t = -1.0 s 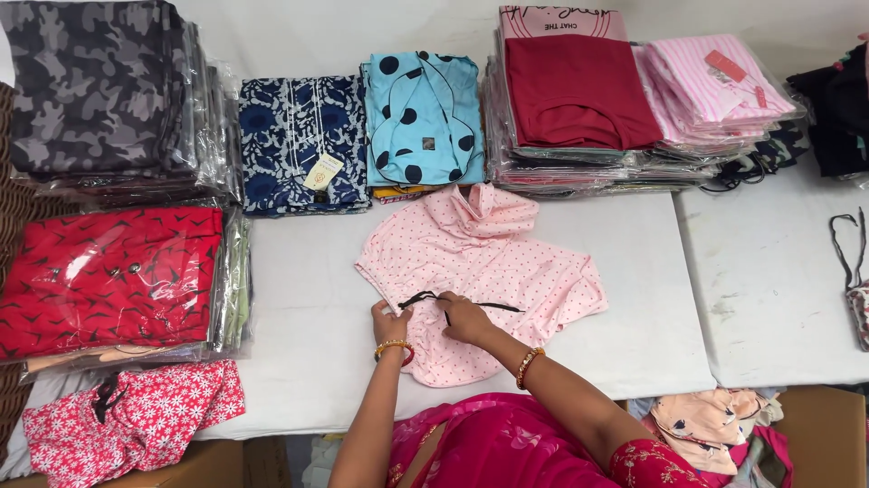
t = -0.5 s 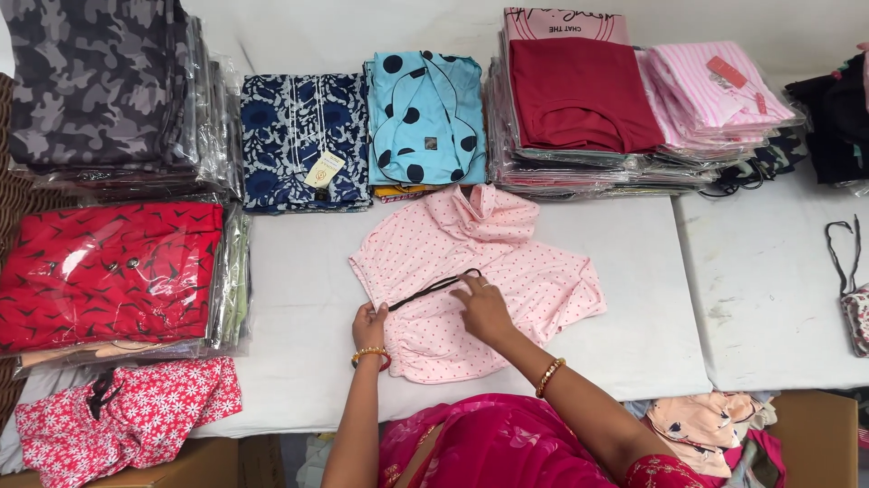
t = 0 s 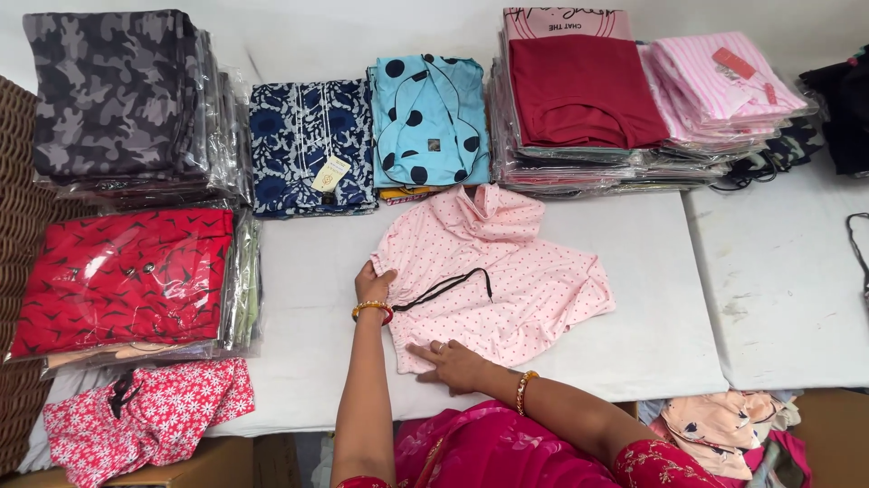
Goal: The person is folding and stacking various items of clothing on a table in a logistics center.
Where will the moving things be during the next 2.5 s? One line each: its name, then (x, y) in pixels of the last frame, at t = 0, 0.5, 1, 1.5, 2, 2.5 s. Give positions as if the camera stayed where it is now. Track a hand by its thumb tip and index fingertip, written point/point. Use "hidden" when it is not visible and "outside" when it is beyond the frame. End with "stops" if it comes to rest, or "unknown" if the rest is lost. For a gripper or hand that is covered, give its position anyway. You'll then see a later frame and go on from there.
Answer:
pink polka-dot pajama pants: (483, 278) (501, 272) (522, 275) (433, 276) (410, 286) (399, 281)
left hand: (393, 270)/(380, 257) (400, 297)/(400, 279) (446, 322)/(436, 291) (319, 318)/(309, 308) (275, 332)/(261, 319) (230, 330)/(216, 320)
right hand: (454, 396)/(419, 381) (434, 324)/(428, 317) (444, 311)/(446, 300) (484, 352)/(477, 348) (508, 295)/(488, 278) (555, 289)/(553, 278)

